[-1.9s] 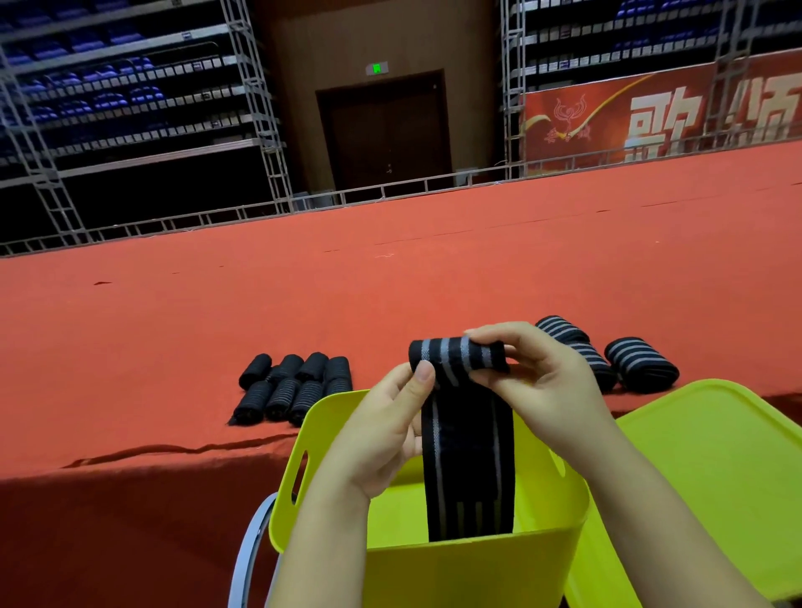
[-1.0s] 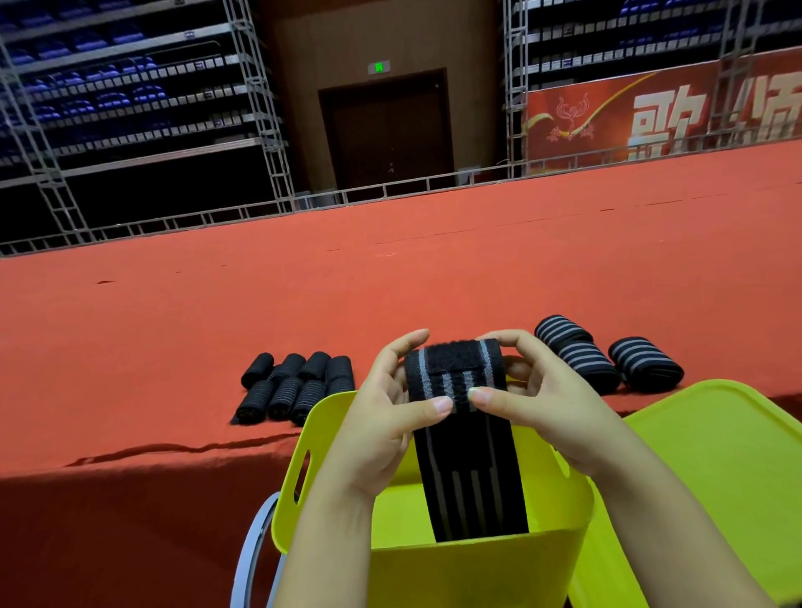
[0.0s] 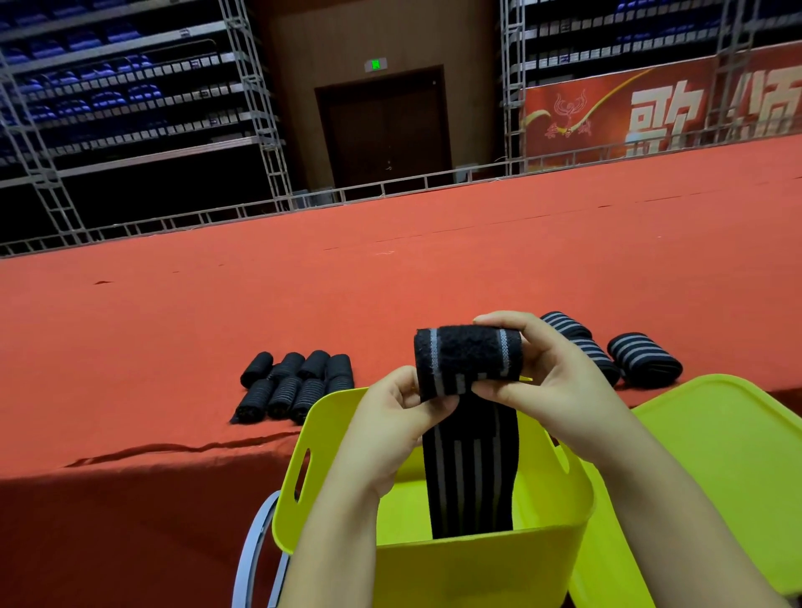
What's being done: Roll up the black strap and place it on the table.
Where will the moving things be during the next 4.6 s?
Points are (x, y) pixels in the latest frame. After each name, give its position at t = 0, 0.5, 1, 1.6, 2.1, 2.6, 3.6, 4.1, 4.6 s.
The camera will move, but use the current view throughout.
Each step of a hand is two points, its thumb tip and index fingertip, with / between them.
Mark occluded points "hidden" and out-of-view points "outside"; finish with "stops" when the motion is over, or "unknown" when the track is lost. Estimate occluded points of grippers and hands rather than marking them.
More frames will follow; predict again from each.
black strap with wide gray stripes: (469, 379) (478, 393) (467, 392) (463, 389) (468, 385) (456, 394) (437, 367) (450, 374) (468, 379)
left hand: (461, 402)/(451, 387) (447, 367)/(467, 365) (456, 392)/(444, 328) (464, 405)/(444, 347) (461, 414)/(454, 370) (454, 367)/(453, 360) (428, 342)/(422, 333) (458, 398)/(419, 317) (468, 414)/(434, 329)
right hand: (476, 393)/(474, 328) (484, 403)/(479, 354) (490, 371)/(476, 335) (486, 393)/(474, 331) (485, 392)/(485, 342) (476, 409)/(470, 361) (476, 383)/(489, 390) (504, 343)/(481, 333) (481, 374)/(478, 321)

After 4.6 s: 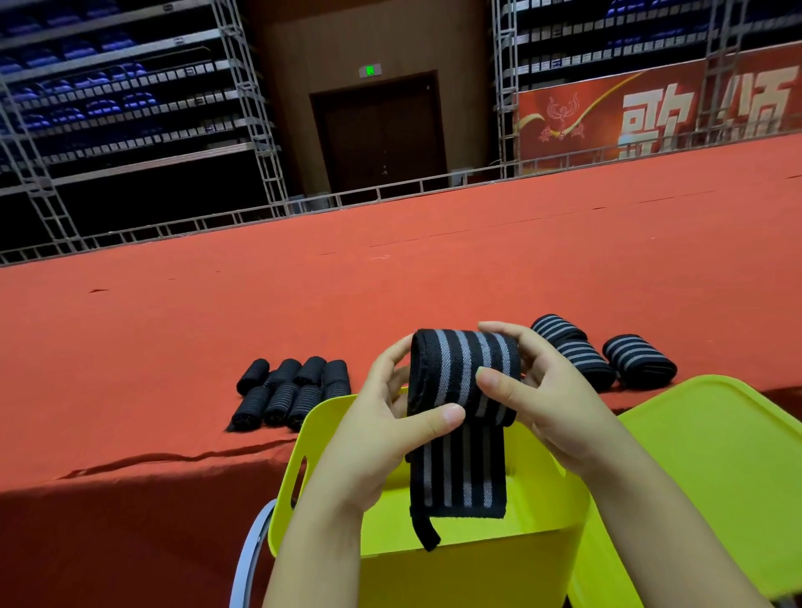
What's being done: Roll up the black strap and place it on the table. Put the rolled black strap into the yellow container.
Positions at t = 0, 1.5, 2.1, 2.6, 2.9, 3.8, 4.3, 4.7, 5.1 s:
black strap with wide gray stripes: (462, 386) (447, 371) (503, 317) (529, 348) (527, 361) stops
rolled black strap with thin stripes: (336, 390) (336, 390) (336, 390) (336, 390) (336, 390) (336, 390) (336, 390) (333, 403) (330, 407)
left hand: (463, 421)/(429, 336) (454, 367)/(446, 351) (493, 311)/(496, 314) (514, 347)/(521, 348) (518, 358)/(527, 358) (418, 340)/(416, 342) (232, 383)/(234, 385) (251, 404)/(237, 426) (263, 409)/(255, 425)
right hand: (475, 381)/(472, 327) (479, 377)/(459, 358) (517, 314)/(511, 298) (532, 345)/(539, 332) (530, 353)/(533, 345) (480, 328)/(483, 314) (344, 381)/(357, 382) (327, 394)/(352, 397) (323, 399)/(343, 399)

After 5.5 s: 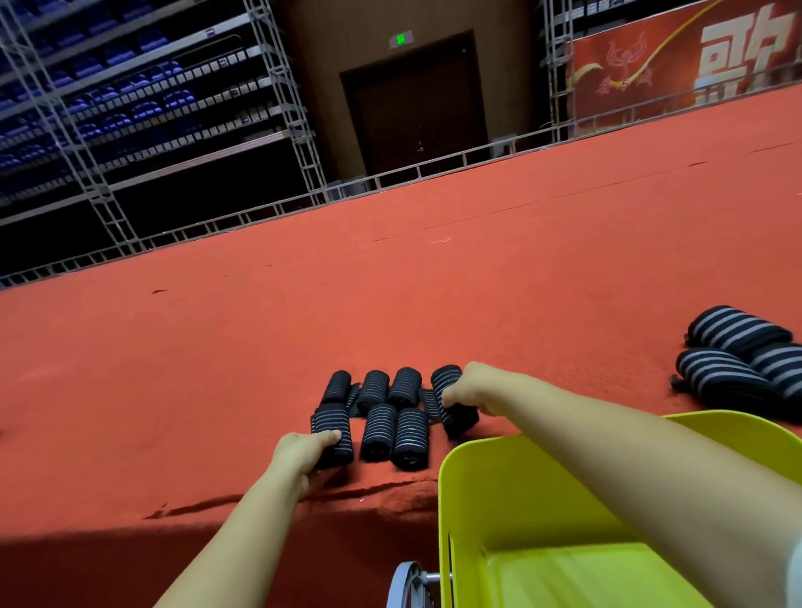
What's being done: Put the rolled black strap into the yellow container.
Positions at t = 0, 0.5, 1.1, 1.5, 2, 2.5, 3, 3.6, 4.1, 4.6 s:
rolled black strap with thin stripes: (332, 435) (496, 465) (534, 566) (519, 571) (509, 578) stops
rolled black strap with thin stripes: (452, 400) (556, 372) (623, 443) (641, 464) (660, 483) (567, 538) (568, 587) (561, 577) stops
left hand: (343, 439)/(333, 445) (499, 473)/(468, 458) (554, 571)/(515, 555) (517, 544)/(486, 544) (580, 452)/(608, 475) (529, 458)/(536, 523) (542, 560)/(541, 575) (508, 494)/(543, 501) (363, 424)/(370, 429) (379, 429)/(375, 437)
right hand: (445, 399)/(459, 393) (546, 376)/(556, 364) (610, 445)/(613, 423) (626, 466)/(630, 440) (663, 494)/(671, 481) (557, 545)/(557, 526) (566, 593)/(570, 582) (564, 558)/(583, 522) (435, 403)/(443, 399) (408, 421)/(434, 425)

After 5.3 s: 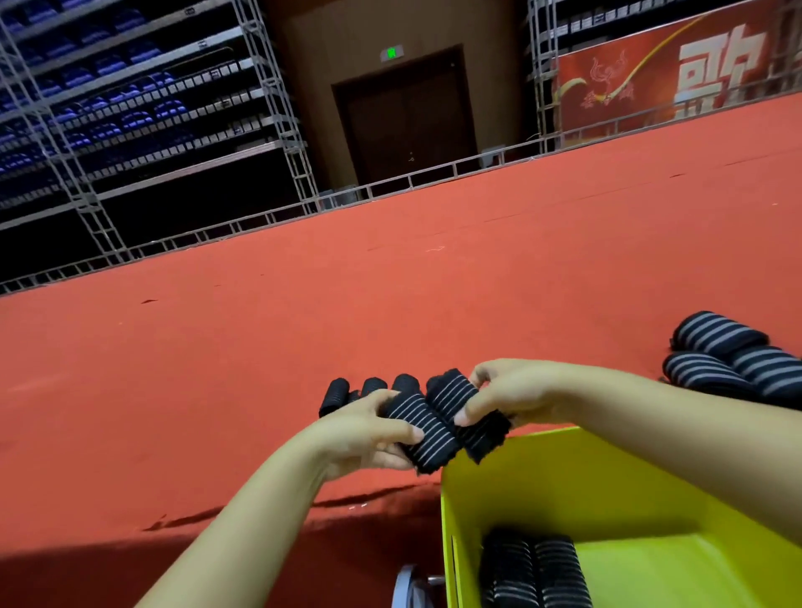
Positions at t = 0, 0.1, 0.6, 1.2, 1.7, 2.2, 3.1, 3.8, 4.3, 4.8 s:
rolled black strap with thin stripes: (421, 431) (452, 447) outside outside stops
rolled black strap with thin stripes: (469, 412) (508, 435) (704, 505) (708, 523) (707, 538) (613, 590) outside outside outside outside
left hand: (420, 441)/(419, 407) (448, 459)/(448, 418) (570, 600)/(571, 564) outside/(530, 605) outside/(513, 603) (548, 539)/(572, 549) outside (543, 583)/(539, 605) (403, 409)/(421, 407) (395, 390)/(394, 386)
right hand: (457, 425)/(466, 401) (495, 450)/(505, 420) (697, 524)/(683, 481) (699, 535)/(684, 498) (701, 553)/(690, 515) outside/(596, 586) outside outside (493, 419)/(508, 418) (445, 382)/(464, 390)

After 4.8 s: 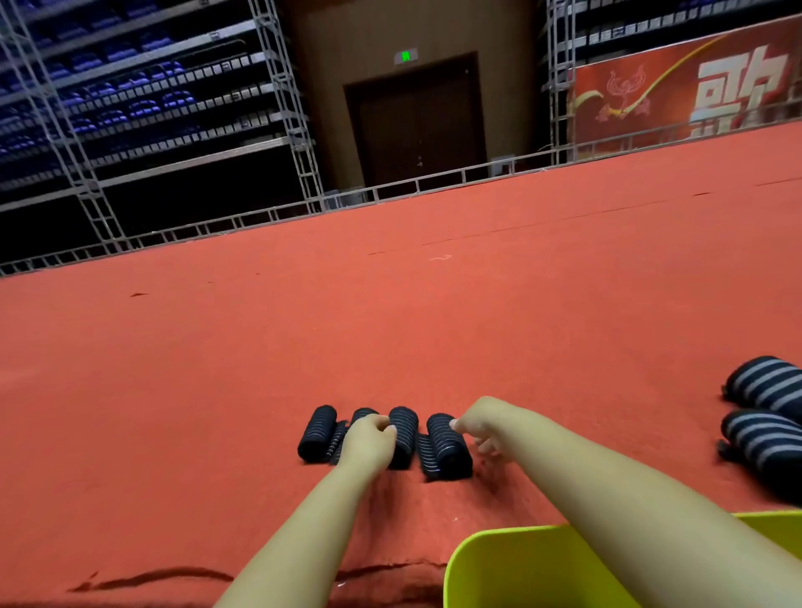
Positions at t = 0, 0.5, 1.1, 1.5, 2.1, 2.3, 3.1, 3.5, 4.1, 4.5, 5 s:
rolled black strap with thin stripes: (402, 435) (412, 434) (469, 415) (604, 518) outside outside outside outside outside outside outside
rolled black strap with thin stripes: (449, 446) (444, 452) (521, 404) (665, 495) outside outside outside outside outside outside outside
left hand: (390, 428)/(388, 421) (419, 438)/(403, 444) (469, 434)/(474, 425) (589, 539)/(613, 511) outside/(680, 596) outside outside outside outside outside outside
right hand: (451, 422)/(472, 431) (433, 450)/(444, 450) (511, 409)/(515, 405) (642, 497)/(623, 498) outside outside outside outside outside outside outside

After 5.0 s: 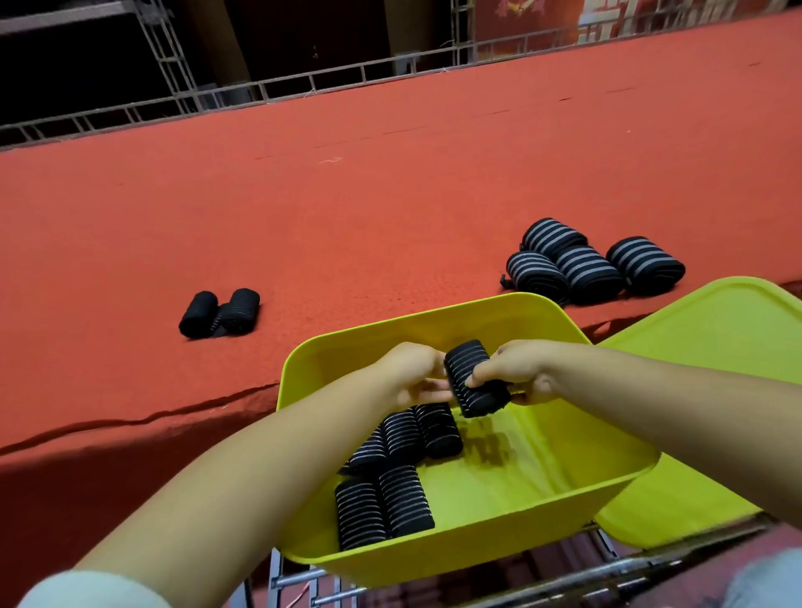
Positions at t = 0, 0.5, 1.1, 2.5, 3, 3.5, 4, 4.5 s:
rolled black strap with thin stripes: (476, 377) (472, 407) (476, 414) hidden (474, 415) stops
rolled black strap with thin stripes: (199, 313) (199, 313) (199, 313) (208, 314) (260, 324) (358, 344) (440, 463) (454, 498)
rolled black strap with thin stripes: (242, 311) (242, 311) (242, 311) (240, 311) (317, 316) (450, 325) (473, 354) (472, 361)
left hand: (435, 373)/(460, 369) (435, 381)/(438, 385) (442, 381)/(452, 391) (217, 312)/(214, 319) unknown
right hand: (466, 384)/(471, 378) (463, 416)/(479, 401) (456, 411)/(493, 407) (226, 310)/(232, 313) unknown

